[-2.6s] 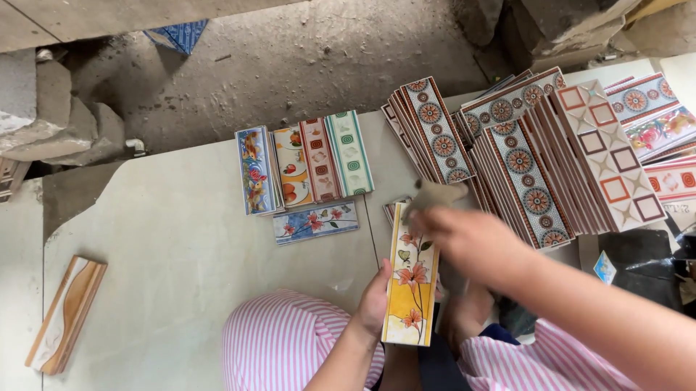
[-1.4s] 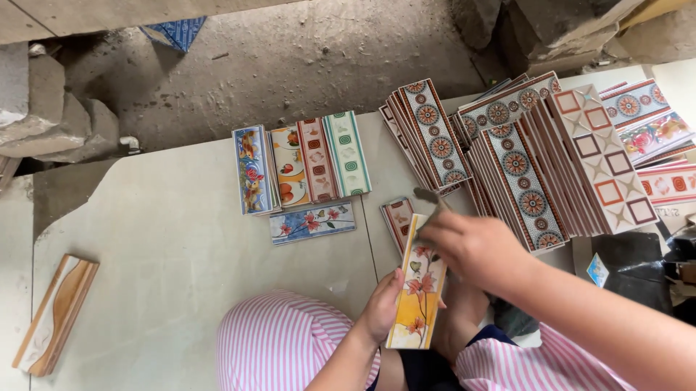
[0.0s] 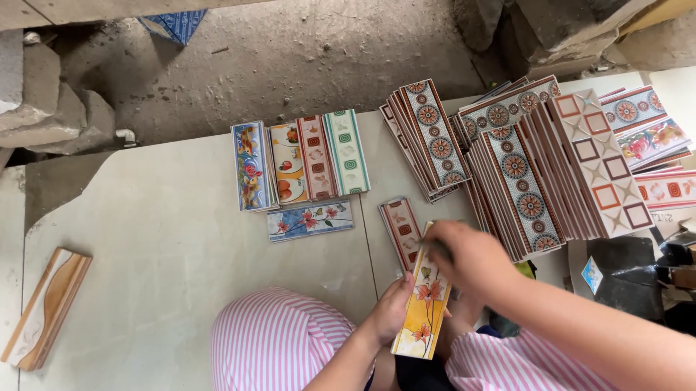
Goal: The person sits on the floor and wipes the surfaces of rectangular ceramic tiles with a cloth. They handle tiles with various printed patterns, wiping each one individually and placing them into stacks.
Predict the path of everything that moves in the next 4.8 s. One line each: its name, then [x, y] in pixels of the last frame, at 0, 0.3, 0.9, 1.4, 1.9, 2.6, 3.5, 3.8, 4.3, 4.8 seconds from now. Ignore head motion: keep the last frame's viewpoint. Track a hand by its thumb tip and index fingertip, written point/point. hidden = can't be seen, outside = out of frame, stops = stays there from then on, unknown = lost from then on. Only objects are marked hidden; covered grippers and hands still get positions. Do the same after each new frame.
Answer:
grey wiping cloth: [440, 250] [440, 239] [450, 227] [411, 223] [395, 273] [392, 296] [358, 243] [354, 241] [353, 242] [465, 227]
yellow floral tile: [425, 295] [425, 296] [429, 287] [411, 275] [389, 252] [327, 240] [310, 221] stops
red-bordered tile with spiral squares: [403, 234] [403, 234] [403, 234] [403, 234] [403, 234] [403, 234] [403, 234] [403, 234] [403, 234] [410, 247]
left hand: [410, 273]/[442, 291] [423, 272]/[443, 264] [420, 274]/[437, 279] [389, 259]/[420, 263] [373, 248]/[414, 248] [320, 237]/[314, 232] [306, 231]/[286, 234] [313, 228]/[293, 235] [312, 232]/[296, 239] [430, 284]/[434, 249]
right hand: [434, 253]/[427, 242] [435, 241]/[433, 227] [443, 215]/[444, 212] [419, 254]/[410, 228] [392, 332]/[402, 331] [353, 255]/[373, 252] [353, 221]/[365, 222] [353, 219]/[364, 218] [354, 232]/[360, 219] [457, 225]/[464, 221]

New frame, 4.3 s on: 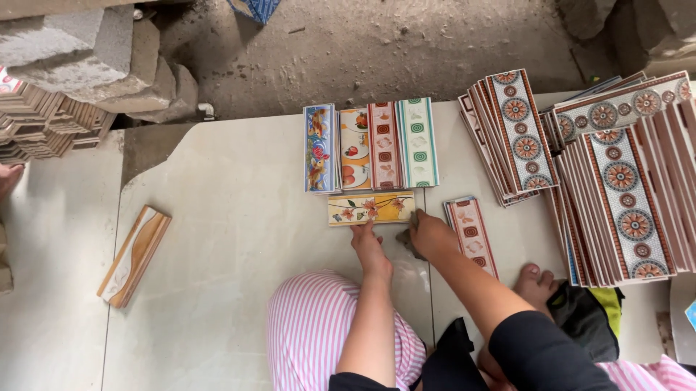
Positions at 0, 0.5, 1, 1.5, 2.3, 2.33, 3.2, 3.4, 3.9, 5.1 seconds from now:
grey wiping cloth: [410, 237] [549, 239] [580, 236] [552, 253] [517, 273] [522, 279] [467, 277] [473, 294] [468, 294] [473, 215]
red-bordered tile with spiral squares: [471, 239] [483, 251] [500, 251] [525, 225] [481, 275] [479, 274] [471, 266] [474, 267] [463, 261] [489, 285]
left hand: [370, 220]/[351, 226] [490, 292]/[500, 257] [478, 294]/[500, 281] [433, 247]/[429, 224] [433, 247]/[490, 250] [433, 247]/[491, 245] [429, 242]/[483, 252] [430, 241]/[483, 237] [427, 239]/[473, 231] [452, 253]/[499, 259]
right hand: [413, 227]/[420, 214] [542, 236]/[548, 232] [592, 207]/[577, 212] [577, 209]/[550, 229] [474, 265]/[491, 257] [482, 255]/[501, 243] [475, 324]/[448, 306] [480, 349]/[451, 334] [479, 332]/[449, 327] [483, 247]/[465, 224]

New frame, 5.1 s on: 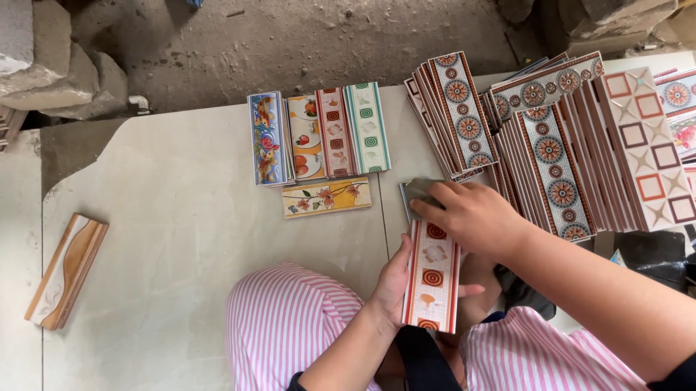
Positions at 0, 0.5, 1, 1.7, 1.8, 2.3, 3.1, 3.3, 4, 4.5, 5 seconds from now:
grey wiping cloth: [424, 193] [459, 154] [427, 242] [412, 290] [408, 289] [405, 288] [427, 276] [430, 253] [453, 232] [466, 196] [448, 191]
red-bordered tile with spiral squares: [434, 258] [431, 253] [409, 241] [413, 243] [408, 242] [403, 238] [401, 233] [409, 240] [422, 245] [426, 251] [432, 256]
left hand: [406, 233]/[451, 234] [405, 230]/[456, 225] [383, 217]/[428, 214] [388, 222]/[427, 216] [381, 222]/[421, 214] [377, 219]/[419, 211] [375, 214]/[420, 203] [381, 220]/[424, 208] [401, 223]/[418, 198] [404, 229]/[448, 219] [408, 234]/[450, 223]
right hand: [435, 224]/[417, 203] [472, 171]/[457, 147] [433, 265]/[425, 251] [423, 320]/[404, 303] [418, 320]/[400, 305] [419, 312]/[399, 302] [450, 293]/[420, 288] [455, 268]/[429, 267] [476, 238]/[450, 238] [485, 215]/[461, 199] [456, 221]/[445, 201]

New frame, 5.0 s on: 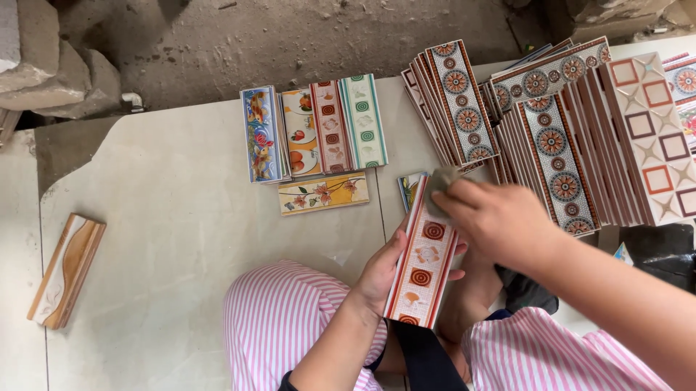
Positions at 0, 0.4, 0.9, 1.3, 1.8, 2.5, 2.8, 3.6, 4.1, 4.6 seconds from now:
grey wiping cloth: [442, 187] [422, 272] [425, 231] [442, 188] [420, 261] [419, 305] [421, 305] [425, 268] [433, 266] [441, 241]
red-bordered tile with spiral squares: [425, 254] [414, 241] [423, 245] [429, 250] [427, 246] [415, 237] [418, 239] [414, 241] [417, 237] [411, 231]
left hand: [401, 232]/[445, 220] [388, 224]/[436, 218] [400, 237]/[431, 223] [408, 232]/[428, 209] [405, 232]/[418, 208] [389, 222]/[430, 208] [394, 221]/[438, 212] [388, 221]/[430, 218] [388, 215]/[430, 210] [386, 209]/[423, 198]
right hand: [450, 218]/[438, 197] [427, 301]/[422, 294] [436, 254]/[431, 247] [448, 207]/[449, 195] [426, 284]/[422, 280] [430, 313]/[406, 311] [434, 314]/[412, 314] [436, 291]/[419, 272] [444, 283]/[426, 270] [454, 260]/[433, 244]

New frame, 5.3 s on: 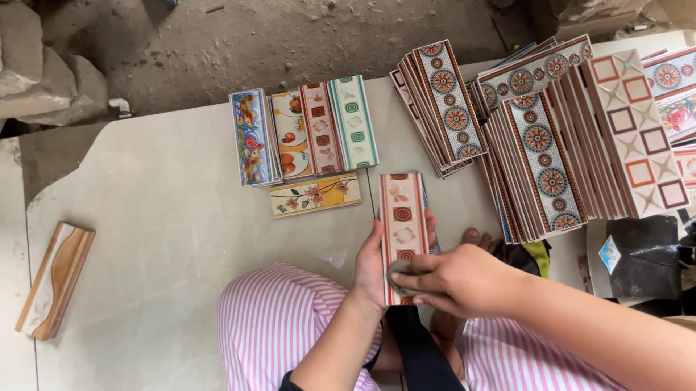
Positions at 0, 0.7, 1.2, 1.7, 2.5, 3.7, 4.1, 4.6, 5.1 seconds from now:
grey wiping cloth: [401, 275] [398, 294] [414, 277] [421, 243] [422, 236] [455, 204] [463, 208] [460, 200] [483, 218]
red-bordered tile with spiral squares: [405, 238] [406, 239] [398, 234] [414, 247] [423, 251] [428, 257] [427, 257] [433, 261] [427, 254]
left hand: [380, 220]/[413, 207] [382, 223]/[421, 212] [370, 217]/[404, 205] [390, 226]/[426, 224] [400, 233]/[431, 234] [408, 234]/[455, 232] [405, 232]/[454, 232] [410, 237]/[460, 234] [412, 240]/[427, 207]
right hand: [411, 301]/[390, 282] [411, 315]/[387, 299] [427, 292]/[406, 280] [429, 262]/[416, 246] [432, 256]/[419, 237] [468, 225]/[447, 201] [477, 220]/[453, 199] [466, 213]/[454, 185] [474, 201]/[471, 184]

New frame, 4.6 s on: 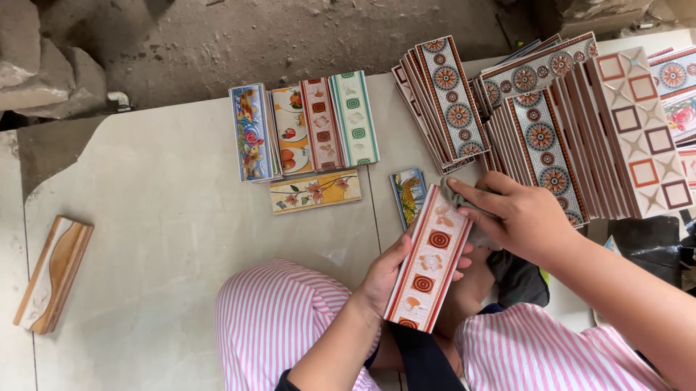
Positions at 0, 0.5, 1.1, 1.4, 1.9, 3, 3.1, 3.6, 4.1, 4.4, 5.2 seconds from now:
grey wiping cloth: [459, 199] [482, 217] [439, 213] [458, 215] [487, 189] [441, 301] [398, 285] [361, 222] [348, 208] [311, 195] [317, 199]
red-bordered tile with spiral squares: [431, 260] [424, 253] [418, 255] [434, 254] [435, 245] [330, 209] [328, 206] [305, 194] [307, 138] [314, 123] [317, 124]
left hand: [408, 235]/[458, 233] [410, 239]/[425, 205] [429, 249]/[426, 211] [444, 257]/[447, 227] [441, 252]/[445, 223] [309, 218]/[311, 205] [307, 216]/[309, 201] [288, 205]/[287, 198] [298, 167]/[290, 152] [285, 148]/[281, 136] [279, 173]/[244, 159]
right hand: [465, 211]/[453, 183] [472, 199]/[469, 182] [445, 236]/[431, 219] [462, 235]/[448, 226] [495, 199]/[478, 179] [386, 261]/[398, 267] [364, 234]/[379, 233] [345, 188]/[345, 191] [346, 175]/[349, 182] [320, 162]/[322, 173] [323, 162]/[330, 175]

